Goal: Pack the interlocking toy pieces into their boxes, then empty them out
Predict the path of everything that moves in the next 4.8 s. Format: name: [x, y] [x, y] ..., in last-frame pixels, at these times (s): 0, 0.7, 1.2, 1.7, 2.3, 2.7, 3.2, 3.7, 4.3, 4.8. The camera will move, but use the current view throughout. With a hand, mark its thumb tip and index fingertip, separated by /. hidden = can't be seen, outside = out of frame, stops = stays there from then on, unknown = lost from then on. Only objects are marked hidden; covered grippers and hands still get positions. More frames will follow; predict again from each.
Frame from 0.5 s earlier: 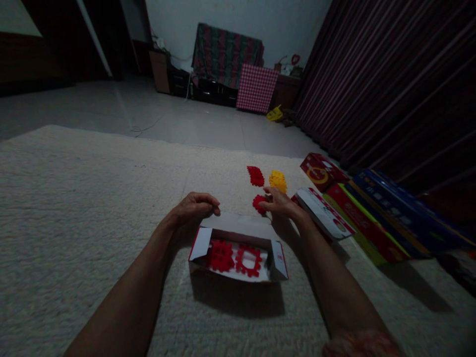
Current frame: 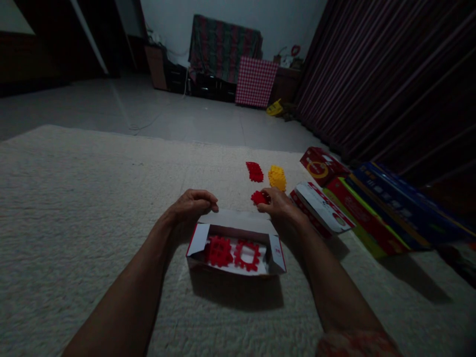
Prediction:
solid red square toy tile: [258, 197] [257, 196] [255, 208] [249, 251] [244, 258] [244, 259] [244, 259] [249, 258] stops
right hand: [260, 205]/[260, 198] [256, 202]/[258, 198] [259, 220]/[253, 202] [257, 266]/[246, 247] [256, 260]/[249, 265] [261, 265]/[251, 271] [263, 259]/[248, 265] unknown

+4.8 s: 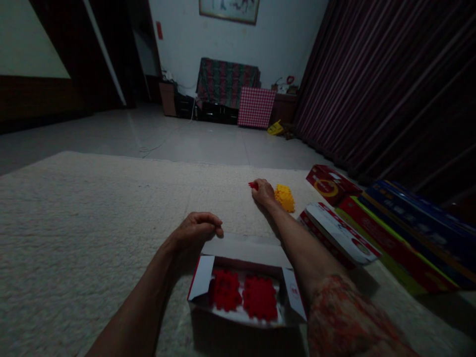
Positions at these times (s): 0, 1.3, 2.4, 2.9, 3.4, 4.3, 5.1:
red interlocking toy frame tile: hidden [271, 221] [274, 224] [275, 226] [266, 240] [234, 289] [225, 286]
red interlocking toy frame tile: hidden hidden hidden hidden hidden [276, 237] [275, 227]
right hand: [255, 189]/[252, 186] [272, 228]/[272, 230] [270, 232]/[273, 219] [275, 235]/[274, 215] unknown

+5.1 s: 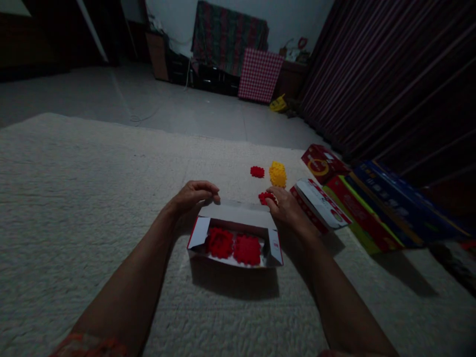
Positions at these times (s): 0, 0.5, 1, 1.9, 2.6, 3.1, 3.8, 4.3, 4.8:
red interlocking toy frame tile: [266, 198] [267, 200] [268, 199] [224, 238] [221, 240] [220, 241] [220, 241] hidden hidden
red interlocking toy frame tile: hidden hidden hidden [262, 201] [262, 201] [265, 197] [268, 193] [226, 238] [217, 239]
right hand: [268, 198]/[264, 195] [266, 207]/[264, 200] [271, 205]/[266, 196] [221, 252]/[223, 239] [223, 245]/[229, 236] unknown

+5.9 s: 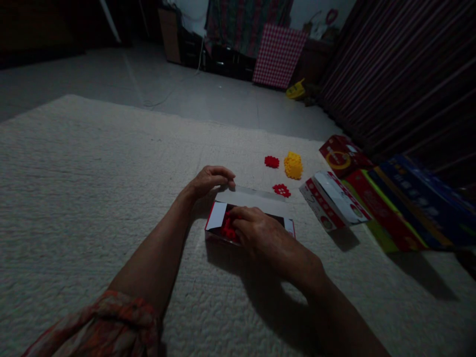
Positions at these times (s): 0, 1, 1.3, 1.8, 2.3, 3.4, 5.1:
red four-pane window toy tile: [281, 190] [279, 190] [283, 192] [266, 207] [262, 231] [259, 235] [259, 235]
red interlocking toy tile: [271, 162] [271, 162] [271, 162] [271, 162] [271, 162] [272, 160] [286, 193]
right hand: [238, 231]/[226, 234] [288, 197]/[277, 182] [290, 200]/[279, 193] [273, 220]/[262, 199] [269, 245]/[262, 225] [275, 174]/[270, 163] [288, 199]/[286, 191]

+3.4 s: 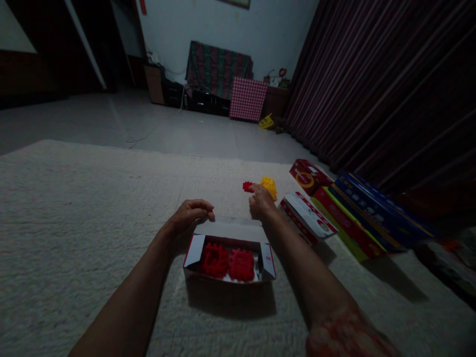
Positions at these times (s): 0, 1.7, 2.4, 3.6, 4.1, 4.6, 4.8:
red interlocking toy tile: [248, 186] [264, 216] [228, 257] [243, 263] stops
red interlocking toy tile: hidden hidden [259, 220] [259, 220] [259, 217] [264, 209] [257, 215]
right hand: [252, 198]/[247, 189] [266, 221]/[264, 214] [227, 270]/[221, 251] [267, 212]/[260, 211] [257, 227]/[257, 211] [264, 216]/[260, 207] [258, 228]/[254, 207]

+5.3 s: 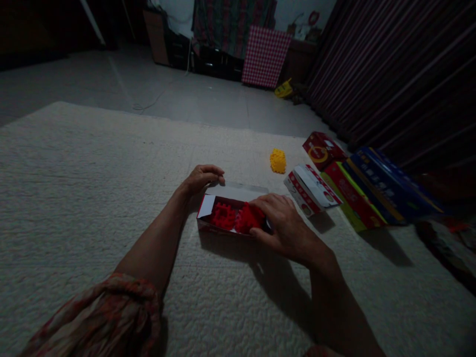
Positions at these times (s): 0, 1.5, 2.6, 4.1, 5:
left hand: [218, 179]/[222, 175] [208, 202]/[202, 167] [203, 189]/[207, 188] [205, 201]/[211, 191] [204, 204]/[209, 195]
right hand: [253, 227]/[247, 210] [267, 209]/[269, 194] [293, 208]/[272, 200] [263, 218]/[261, 211] [261, 222]/[261, 214]

